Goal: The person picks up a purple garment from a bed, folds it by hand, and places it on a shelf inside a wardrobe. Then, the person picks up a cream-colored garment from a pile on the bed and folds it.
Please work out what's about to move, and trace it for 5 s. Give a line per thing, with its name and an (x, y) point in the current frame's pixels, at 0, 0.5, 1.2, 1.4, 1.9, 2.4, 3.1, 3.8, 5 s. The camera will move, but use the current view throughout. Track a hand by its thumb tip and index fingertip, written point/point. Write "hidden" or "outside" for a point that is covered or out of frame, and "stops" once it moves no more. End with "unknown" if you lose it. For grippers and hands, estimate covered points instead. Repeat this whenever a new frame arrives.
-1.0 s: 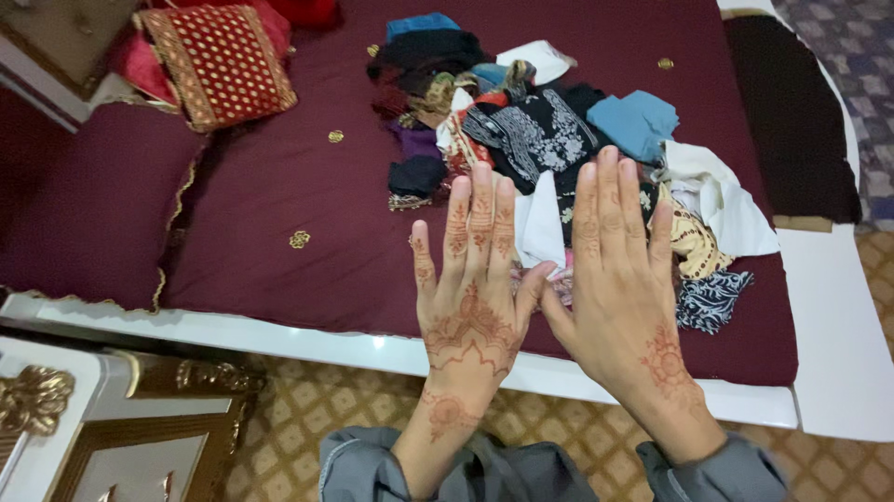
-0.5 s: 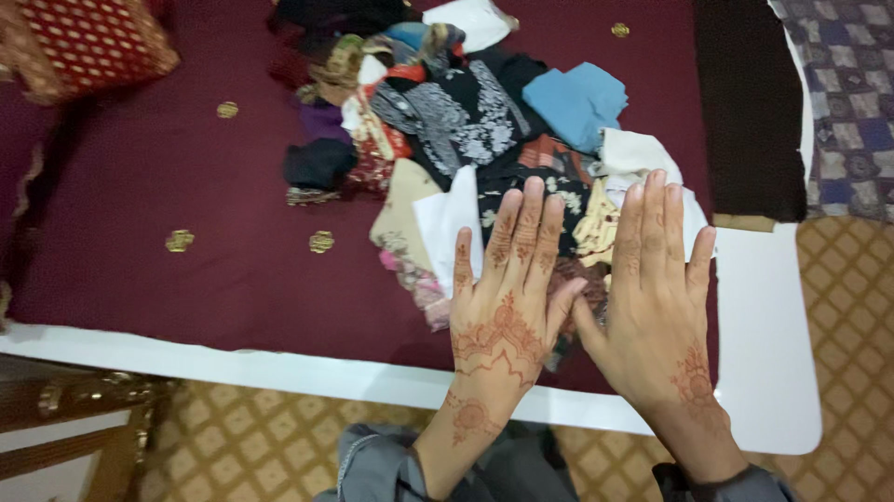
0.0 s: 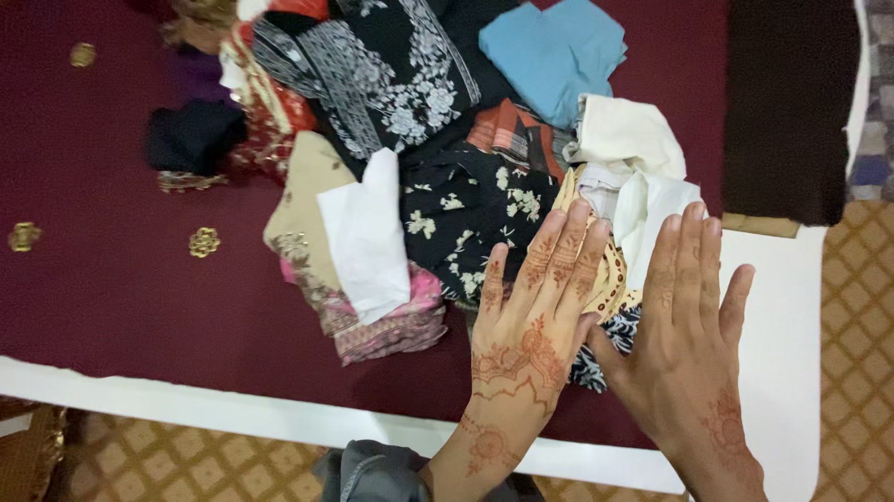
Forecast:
cream garment with red embroidery: (598, 258) (598, 258) (576, 228) (565, 224) (288, 262) (66, 343) (37, 268) (156, 282) (41, 233)
left hand: (597, 317)/(598, 223) (585, 278)/(600, 225) (573, 289)/(590, 251) (557, 299)/(573, 259) (308, 336)/(294, 288) (47, 312)/(20, 275) outside (165, 318)/(168, 249) (9, 219)/outside
right hand: (589, 327)/(678, 228) (578, 311)/(631, 234) (573, 313)/(617, 229) (552, 305)/(603, 223) (342, 292)/(311, 223) (84, 257)/(49, 236) outside (151, 331)/(192, 250) (59, 223)/(28, 179)

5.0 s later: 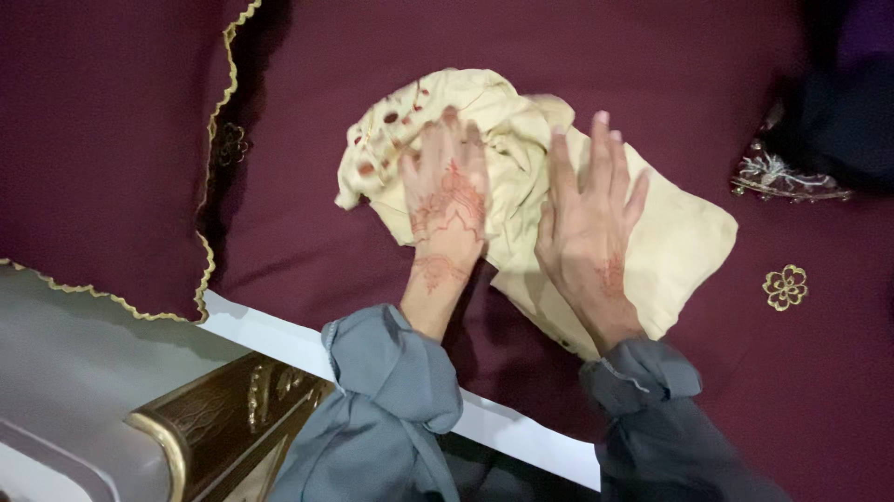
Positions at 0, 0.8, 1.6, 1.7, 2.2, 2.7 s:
cream garment with red embroidery: (524, 209) (534, 195) (542, 143) (551, 148) (541, 156) (590, 161)
left hand: (465, 175)/(469, 124) (541, 204)/(531, 154) (540, 148)/(526, 87) (548, 168)/(531, 95) (532, 188)/(523, 115) (444, 141)/(404, 81)
right hand: (555, 200)/(561, 130) (552, 222)/(574, 161) (603, 146)/(568, 106) (614, 161)/(583, 118) (685, 190)/(678, 131) (695, 165)/(723, 103)

